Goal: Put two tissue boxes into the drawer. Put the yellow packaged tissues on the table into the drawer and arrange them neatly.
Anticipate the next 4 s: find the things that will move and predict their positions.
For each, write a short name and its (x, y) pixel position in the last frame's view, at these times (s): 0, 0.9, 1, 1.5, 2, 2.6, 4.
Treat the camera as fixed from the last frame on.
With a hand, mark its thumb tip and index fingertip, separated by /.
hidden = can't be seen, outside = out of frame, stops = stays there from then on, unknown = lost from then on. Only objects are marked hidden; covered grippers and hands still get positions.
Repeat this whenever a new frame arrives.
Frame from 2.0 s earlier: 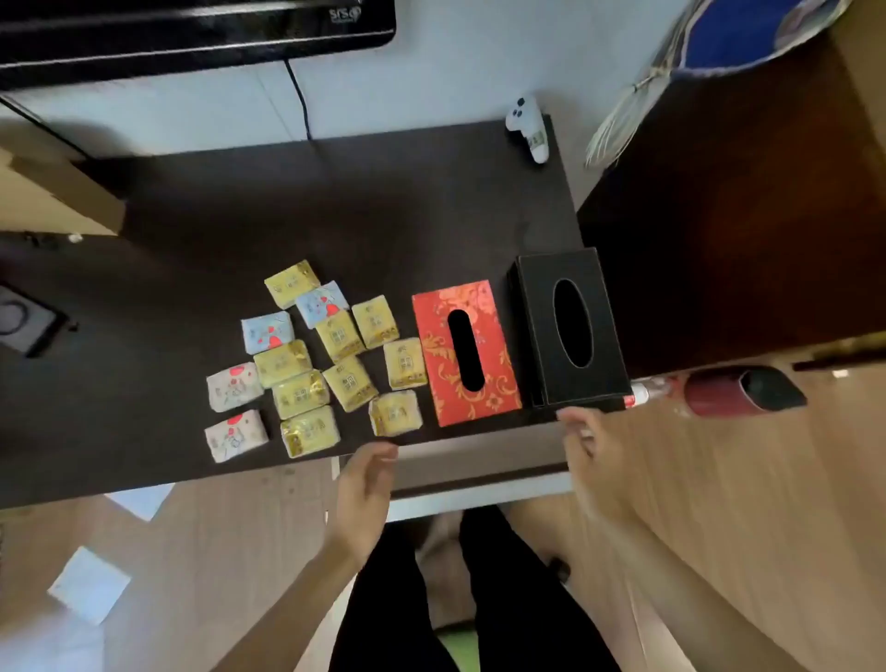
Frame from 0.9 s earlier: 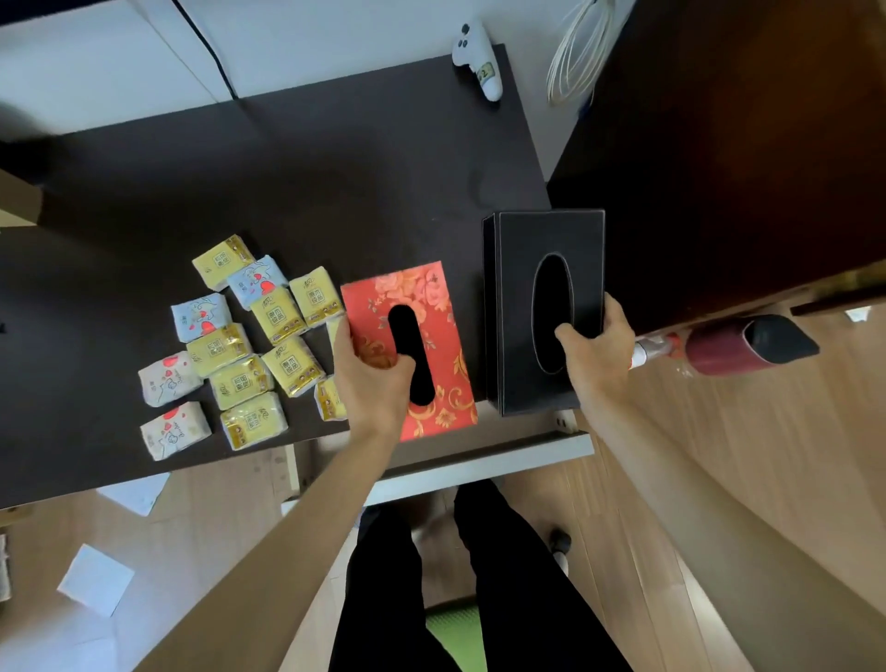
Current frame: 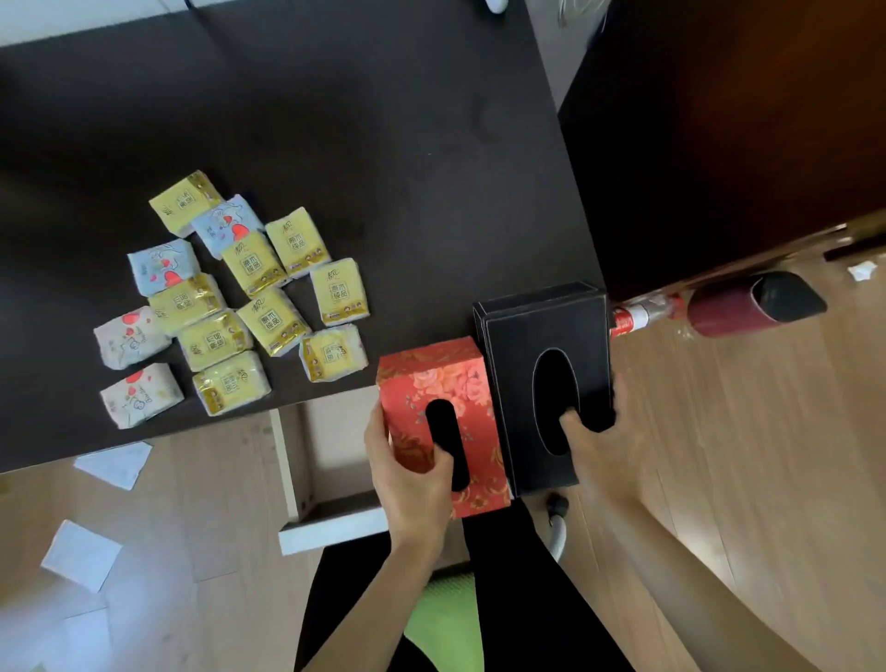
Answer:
red floral tissue box: (444, 431) (457, 488) (458, 490) (459, 500) (465, 501) (476, 518) (415, 577)
black leather tissue box: (550, 391) (536, 444) (537, 446) (544, 452) (549, 447) (550, 452) (486, 472)
light wooden drawer: (353, 464) (419, 465) stops
yellow tissue pack: (231, 382) (231, 382) (231, 382) (231, 382) (231, 382) (231, 382) (245, 397)
left hand: (448, 432)/(385, 399) (452, 468)/(402, 416) (451, 461)/(419, 405) (455, 435)/(458, 416) (462, 432)/(463, 389) (465, 436)/(463, 414) (228, 426)/(226, 416)
right hand: (562, 403)/(585, 365) (552, 456)/(582, 411) (546, 441)/(565, 395) (542, 399)/(528, 355) (544, 401)/(526, 356) (540, 404)/(525, 364) (267, 347)/(250, 310)

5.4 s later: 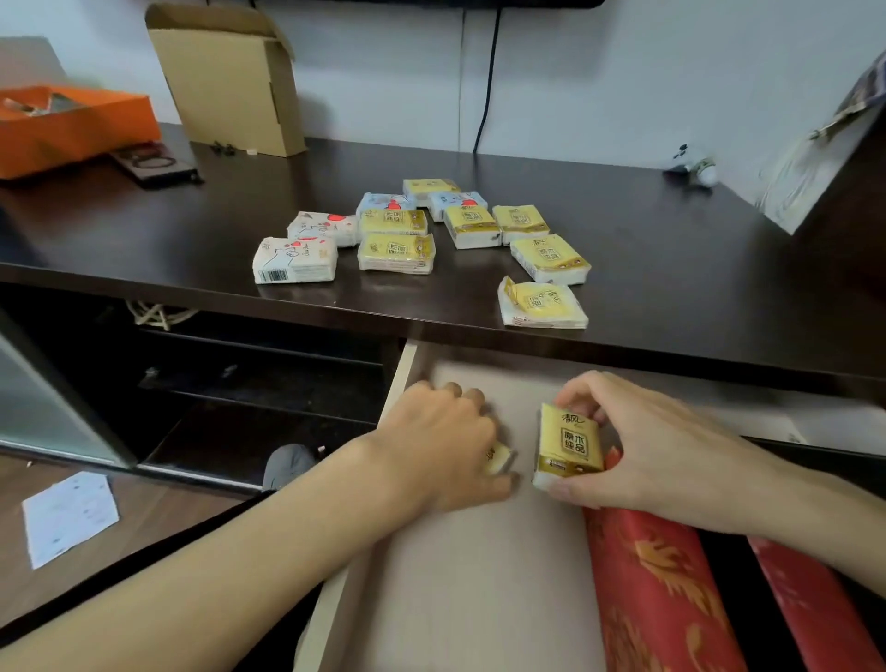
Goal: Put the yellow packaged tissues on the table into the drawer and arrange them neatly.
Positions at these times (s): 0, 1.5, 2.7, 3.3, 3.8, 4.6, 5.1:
yellow tissue pack: (569, 445) (552, 483) (537, 454) (544, 459) stops
yellow tissue pack: (541, 303) (541, 303) (541, 303) (541, 303) (498, 309) (487, 323) (476, 347)
yellow tissue pack: (550, 258) (550, 258) (550, 258) (550, 258) (567, 285) (567, 305) (581, 336)
left hand: (526, 464)/(487, 423) (482, 502)/(505, 431) (499, 483)/(489, 428) (535, 332)/(546, 295) (527, 329)/(504, 317) (511, 354)/(513, 304) (498, 379)/(504, 320)
right hand: (539, 494)/(551, 410) (543, 508)/(542, 454) (530, 493)/(519, 417) (619, 266)/(569, 247) (594, 317)/(572, 289) (563, 331)/(550, 277) (581, 371)/(566, 317)

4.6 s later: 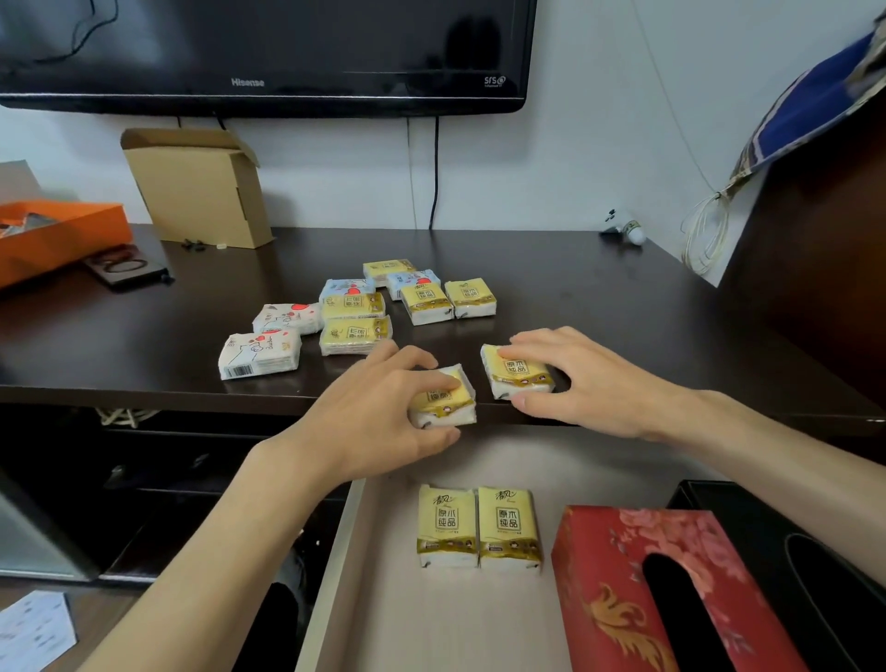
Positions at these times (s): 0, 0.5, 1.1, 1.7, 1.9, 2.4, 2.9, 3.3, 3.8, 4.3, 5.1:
yellow tissue pack: (443, 396) (432, 424) (446, 610) (440, 637) (442, 629) (448, 616) (446, 627) (448, 600) stops
yellow tissue pack: (516, 370) (526, 405) (518, 604) (528, 628) (528, 624) (524, 623) (527, 626) (524, 597) stops
yellow tissue pack: (469, 296) (469, 296) (469, 296) (469, 296) (469, 296) (469, 296) (469, 296) (469, 296) (468, 298) (493, 332) (559, 360)
yellow tissue pack: (426, 302) (426, 302) (426, 302) (426, 302) (426, 302) (426, 302) (426, 302) (426, 302) (426, 302) (426, 302) (482, 344)
yellow tissue pack: (356, 334) (356, 334) (356, 334) (356, 334) (356, 334) (356, 334) (356, 334) (356, 334) (380, 336) (398, 334) (380, 335)
left hand: (463, 427)/(463, 377) (450, 454)/(454, 395) (465, 669)/(474, 563) (457, 654)/(474, 563) (442, 649)/(462, 525) (449, 634)/(455, 545) (476, 594)/(464, 532) (403, 372)/(412, 366) (405, 355)/(401, 335) (410, 330)/(408, 324) (490, 383)/(504, 299)
right hand: (512, 397)/(497, 347) (522, 440)/(508, 388) (513, 669)/(503, 574) (505, 625)/(493, 534) (521, 661)/(508, 538) (512, 633)/(528, 539) (490, 614)/(486, 517) (482, 357)/(468, 360) (475, 323)/(470, 295) (500, 342)/(491, 318) (563, 385)/(561, 353)

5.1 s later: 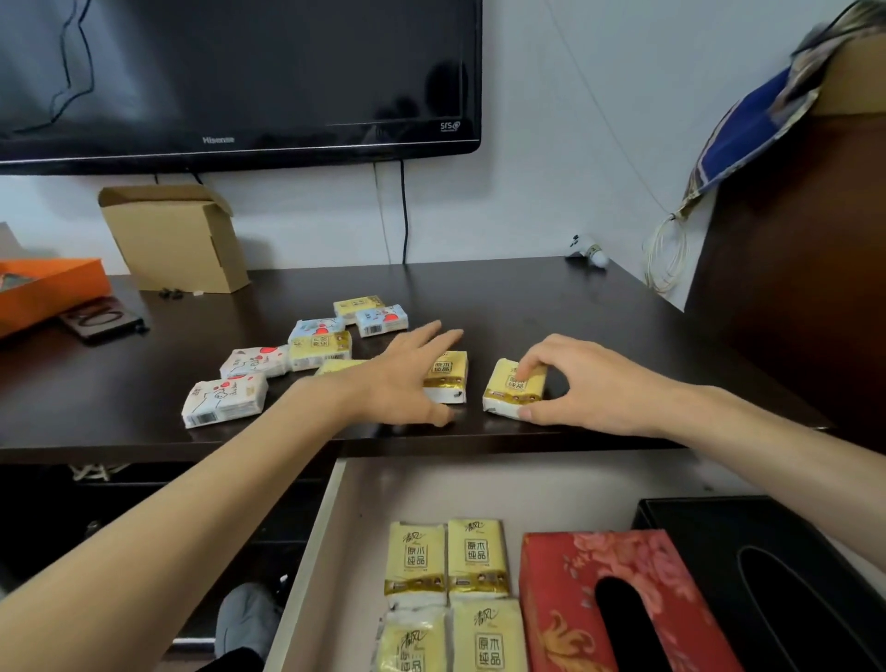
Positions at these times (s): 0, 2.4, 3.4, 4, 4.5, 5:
yellow tissue pack: (417, 558) (417, 558) (415, 569) (404, 584) stops
yellow tissue pack: (478, 556) (478, 556) (460, 562) (468, 577) stops
yellow tissue pack: (413, 641) (417, 664) stops
yellow tissue pack: (489, 637) (476, 657) (499, 649) stops
yellow tissue pack: (515, 388) outside outside stops
yellow tissue pack: (444, 376) outside outside stops
yellow tissue pack: (339, 367) (339, 367) (339, 367) (339, 367) (347, 378) (433, 388)
left hand: (450, 415)/(461, 331) outside (415, 647)/(420, 582) (388, 532)/(396, 502) (304, 381)/(319, 354) (358, 385)/(352, 348)
right hand: (518, 413)/(517, 381) outside (464, 570)/(483, 572) (437, 498)/(435, 513) (369, 386)/(356, 372) (433, 411)/(449, 401)

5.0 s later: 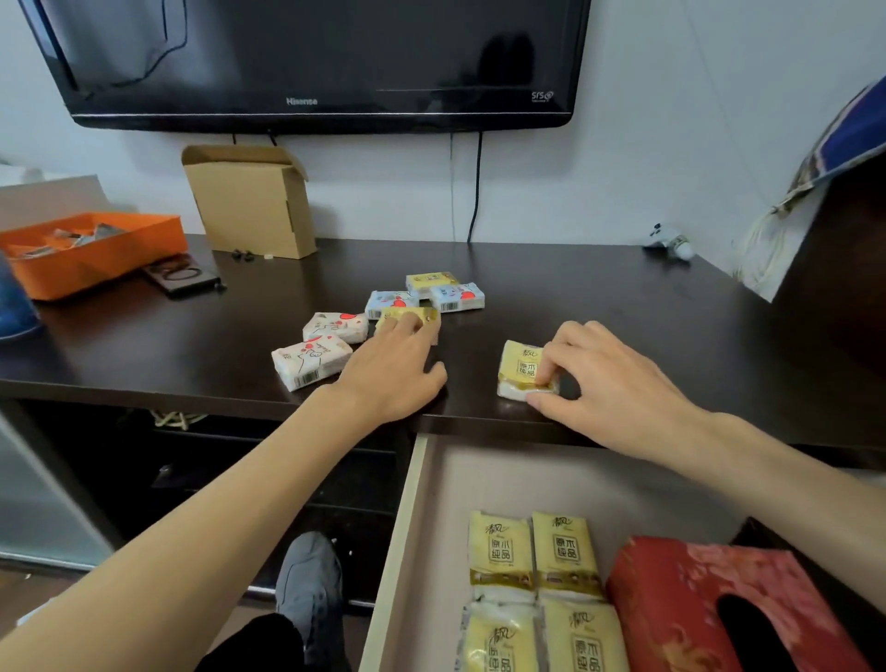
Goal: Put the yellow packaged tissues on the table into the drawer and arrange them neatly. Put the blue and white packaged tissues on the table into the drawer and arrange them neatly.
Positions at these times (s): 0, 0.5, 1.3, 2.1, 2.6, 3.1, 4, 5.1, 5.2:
yellow tissue pack: (526, 371) (551, 390) (593, 514) (574, 538) stops
yellow tissue pack: (410, 321) (475, 368) (497, 453) (510, 533) stops
blue cartoon tissue pack: (392, 302) (392, 302) (392, 302) (392, 302) (392, 302) (392, 302) (442, 323) (487, 376) (487, 378)
blue cartoon tissue pack: (457, 296) (457, 296) (457, 296) (457, 296) (457, 296) (457, 296) (486, 321) (550, 371) (557, 370)
left hand: (443, 361)/(435, 323) (485, 382)/(474, 380) (519, 486)/(484, 454) (532, 579)/(503, 534) (533, 528)/(507, 528) (406, 328)/(413, 341) (447, 330)/(446, 336) (491, 407)/(495, 369) (491, 409)/(495, 370)
right hand: (527, 395)/(544, 386) (543, 419)/(558, 392) (593, 555)/(587, 489) (575, 581)/(559, 506) (569, 552)/(566, 509) (476, 328)/(466, 329) (502, 330)/(495, 315) (546, 402)/(537, 346) (555, 405)/(544, 341)

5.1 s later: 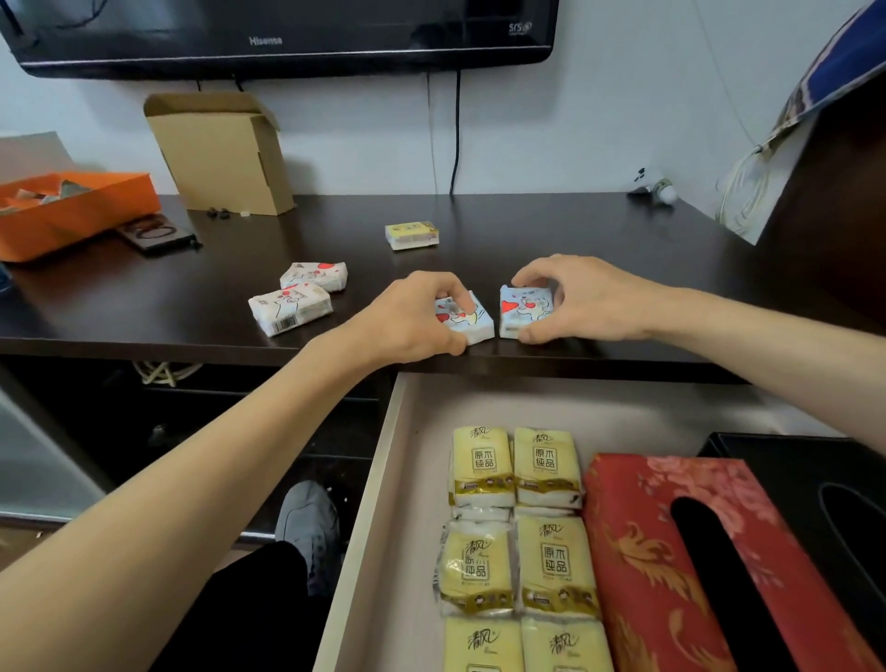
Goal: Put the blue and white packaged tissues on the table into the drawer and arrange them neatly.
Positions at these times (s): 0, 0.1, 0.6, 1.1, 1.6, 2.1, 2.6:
blue cartoon tissue pack: (464, 317) (463, 318) (473, 505) (481, 551) (483, 560) (487, 545) (487, 545)
blue cartoon tissue pack: (526, 310) (532, 309) (563, 485) (554, 542) (558, 558) (557, 542) (557, 542)
left hand: (467, 344)/(470, 308) (466, 345)/(469, 307) (472, 562)/(496, 484) (489, 618)/(498, 535) (508, 608)/(502, 541) (362, 345)/(367, 348) (287, 333)/(283, 314)
right hand: (520, 338)/(513, 286) (529, 340)/(519, 280) (559, 556)/(537, 447) (556, 611)/(554, 532) (541, 598)/(550, 552) (464, 343)/(449, 341) (355, 295)/(318, 265)

